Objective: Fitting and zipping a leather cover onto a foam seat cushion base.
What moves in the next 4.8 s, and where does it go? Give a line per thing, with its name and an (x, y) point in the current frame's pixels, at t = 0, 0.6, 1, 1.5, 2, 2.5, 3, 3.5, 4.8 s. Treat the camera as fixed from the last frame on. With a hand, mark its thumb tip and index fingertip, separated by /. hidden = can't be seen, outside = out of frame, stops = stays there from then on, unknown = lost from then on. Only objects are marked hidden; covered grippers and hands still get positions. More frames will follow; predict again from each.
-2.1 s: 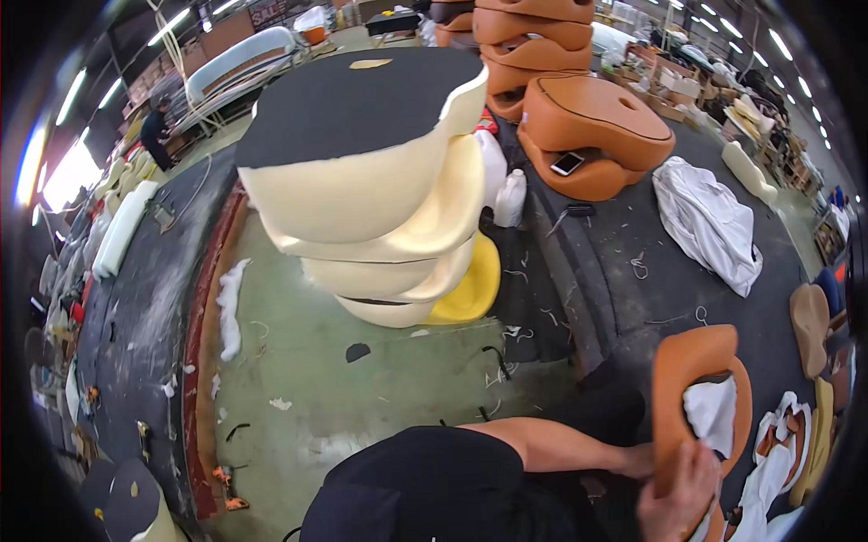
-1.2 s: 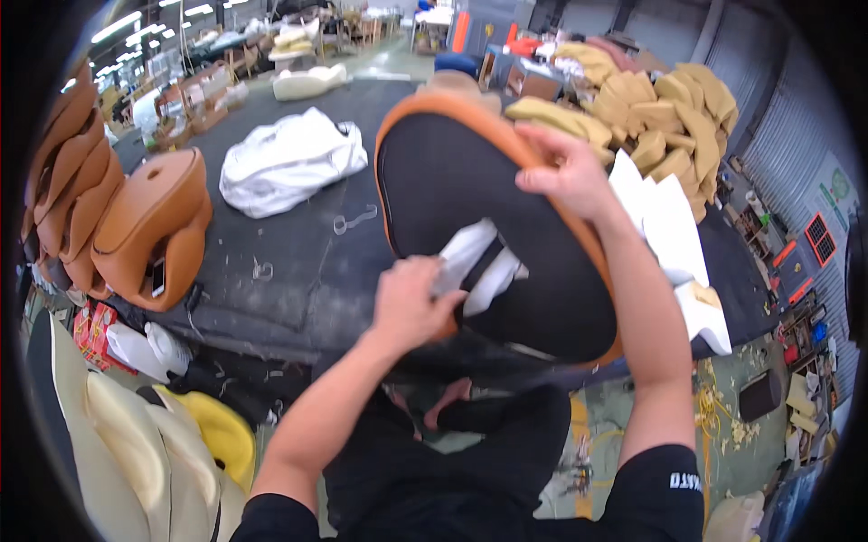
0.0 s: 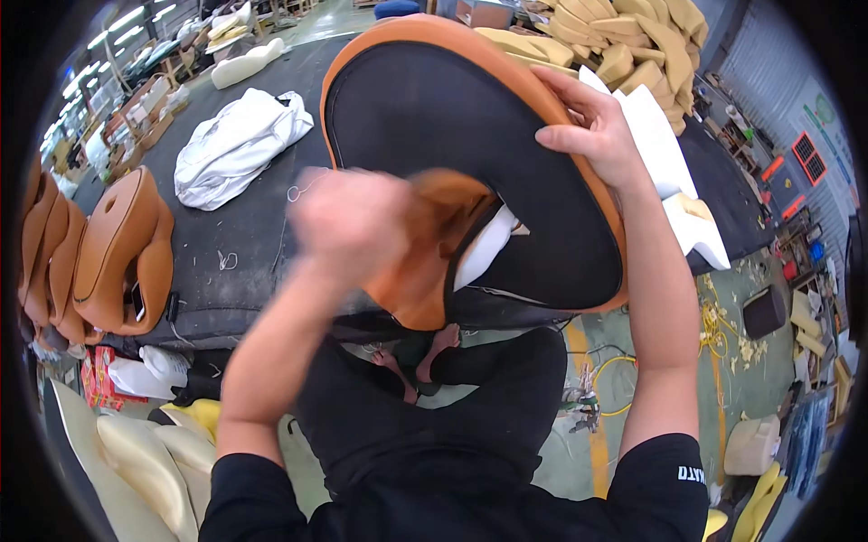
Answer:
seat cushion with orange leather cover: (472, 176) (426, 172) (419, 170) (418, 175) (405, 179) (416, 163) (422, 196) (326, 271) (408, 244)
left hand: (393, 196)/(390, 196) (467, 241)/(435, 237) (452, 319)/(431, 306) (321, 140)/(317, 147) (515, 280)/(506, 278) (368, 286)/(356, 279) (381, 231)/(387, 223) (284, 201)/(293, 186) (300, 211)/(285, 226)
right hand: (542, 137)/(530, 73) (433, 114)/(430, 58) (439, 112)/(430, 57) (438, 114)/(435, 58) (418, 102)/(412, 53) (481, 135)/(493, 63) (534, 302)/(569, 201) (426, 343)/(396, 227) (495, 247)/(500, 258)

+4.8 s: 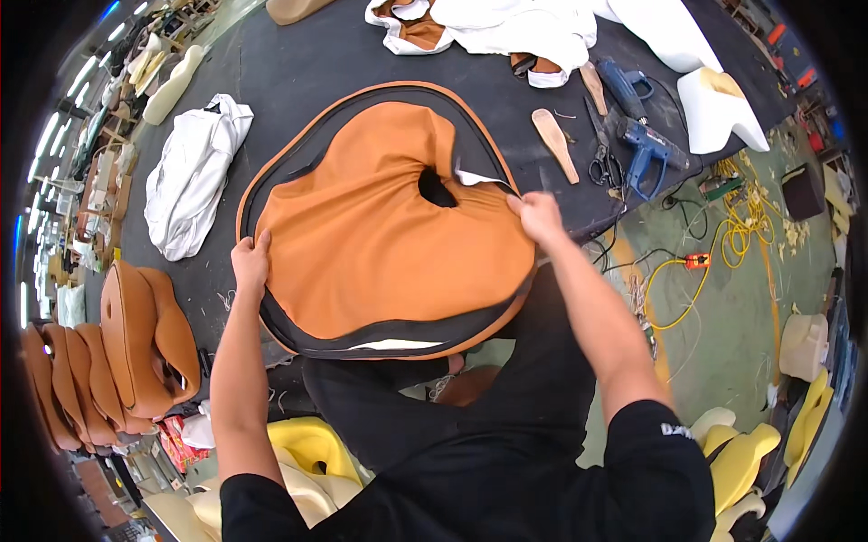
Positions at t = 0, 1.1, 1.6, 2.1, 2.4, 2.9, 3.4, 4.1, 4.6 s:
seat cushion with orange leather cover: (391, 224) (371, 229) (374, 230) (368, 235) (370, 231) (375, 230) (373, 230) (371, 227) (378, 224)
left hand: (264, 234)/(257, 259) (376, 230)/(376, 202) (372, 227)/(370, 190) (423, 244)/(417, 211) (417, 273)/(405, 236) (260, 273)/(270, 258) (346, 183)/(335, 173) (340, 180)/(280, 165) (369, 166)/(369, 179)
right hand: (495, 190)/(505, 199) (389, 302)/(410, 201) (451, 156)/(441, 151) (473, 120)/(469, 115) (352, 268)/(350, 259) (352, 331)/(331, 299) (363, 328)/(338, 295) (347, 333)/(327, 301) (344, 335)/(321, 301)

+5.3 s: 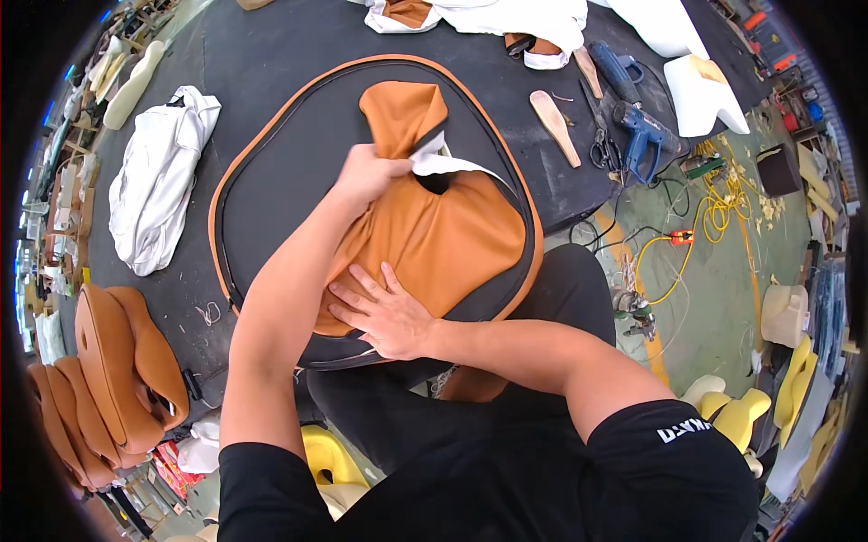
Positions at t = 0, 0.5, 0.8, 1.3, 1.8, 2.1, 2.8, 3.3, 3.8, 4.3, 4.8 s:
seat cushion with orange leather cover: (380, 213) (377, 212) (378, 210) (382, 206) (363, 217) (371, 222) (395, 244) (395, 233) (394, 242) (388, 249) (384, 250)
left hand: (405, 163)/(400, 159) (368, 160)/(338, 155) (357, 163)/(316, 154) (338, 169)/(295, 153) (219, 272)/(224, 279) (266, 305)/(287, 279) (360, 330)/(361, 320) (366, 266)/(352, 256) (370, 284)/(357, 275) (363, 288)/(361, 286) (338, 324)/(332, 319)
right hand: (363, 337)/(331, 305) (367, 342)/(338, 315) (368, 258)/(366, 235) (516, 161)/(529, 149) (442, 344)/(425, 308) (485, 322)/(465, 295) (378, 287)/(388, 275) (385, 267)/(361, 265) (369, 269)/(361, 263) (365, 280)/(358, 281) (342, 293)/(349, 286)

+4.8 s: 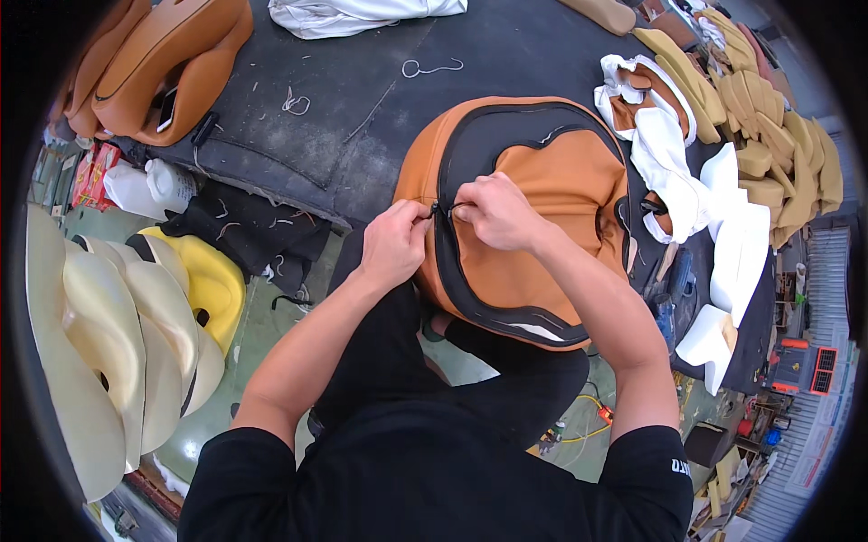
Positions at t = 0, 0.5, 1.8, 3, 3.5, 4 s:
right hand: (460, 209)/(465, 211) (456, 211)/(458, 213) (455, 202)/(454, 206) (459, 202)/(459, 200) (449, 200)/(449, 199) (475, 287)/(493, 281)

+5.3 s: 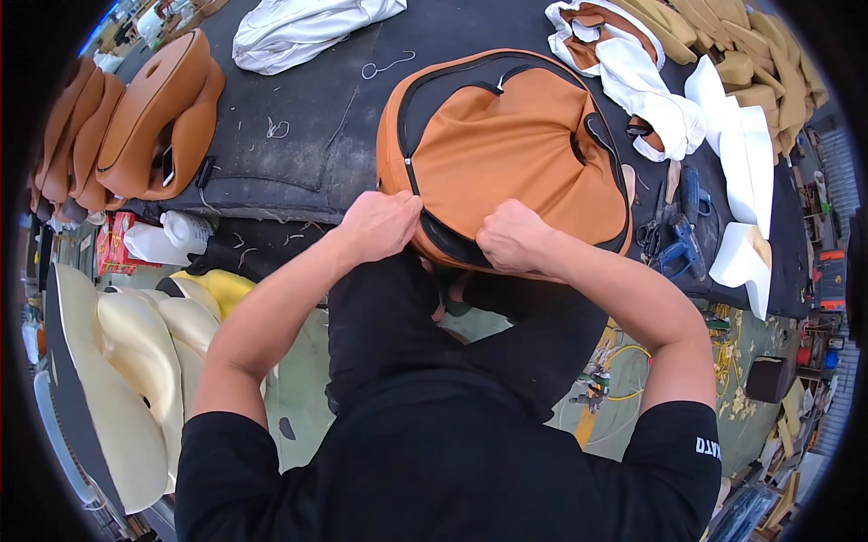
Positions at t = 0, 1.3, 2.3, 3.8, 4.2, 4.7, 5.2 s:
seat cushion with orange leather cover: (505, 165) (495, 166) (490, 167) (487, 168) (493, 172) (500, 173) (507, 173)
left hand: (415, 219)/(406, 214) (375, 168)/(375, 156) (400, 158)/(390, 171) (396, 172)/(386, 171) (401, 170)/(390, 172) (410, 170)/(399, 173) (411, 167)/(401, 171)
right hand: (495, 253)/(500, 248) (457, 204)/(456, 199) (419, 153)/(425, 154) (426, 187)/(434, 178) (439, 205)/(459, 212) (447, 179)/(465, 180) (449, 179)/(455, 174)

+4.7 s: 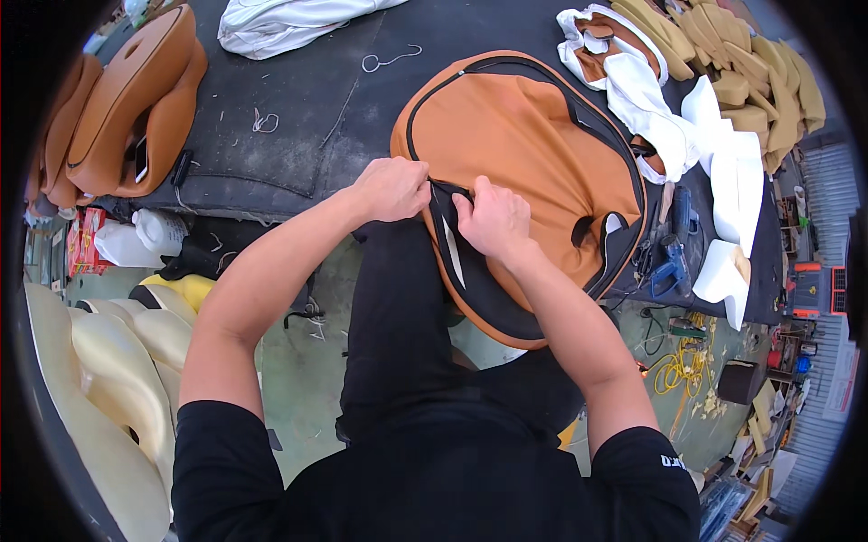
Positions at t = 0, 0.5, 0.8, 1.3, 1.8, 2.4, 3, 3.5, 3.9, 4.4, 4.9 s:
seat cushion with orange leather cover: (519, 196) (526, 197) (526, 196) (521, 194) (523, 196) (523, 196) (522, 197) (525, 199) (527, 179) stops
left hand: (422, 186)/(409, 188) (423, 182)/(410, 184) (425, 176)/(415, 184) (425, 175)/(417, 185) (426, 173)/(420, 185) (426, 176)/(417, 186) (445, 221)/(435, 217) (449, 231)/(436, 231) (436, 165)/(421, 166) (433, 197)/(419, 194) (425, 189)/(420, 182)
right hand: (463, 198)/(480, 200) (464, 198)/(469, 193) (462, 194)/(463, 187) (473, 230)/(487, 234) (463, 225)/(476, 231) (490, 207)/(489, 204) (461, 244)/(468, 243) (477, 248)/(490, 253) (468, 199)/(476, 194) (453, 218)/(465, 224) (452, 223)/(460, 224)

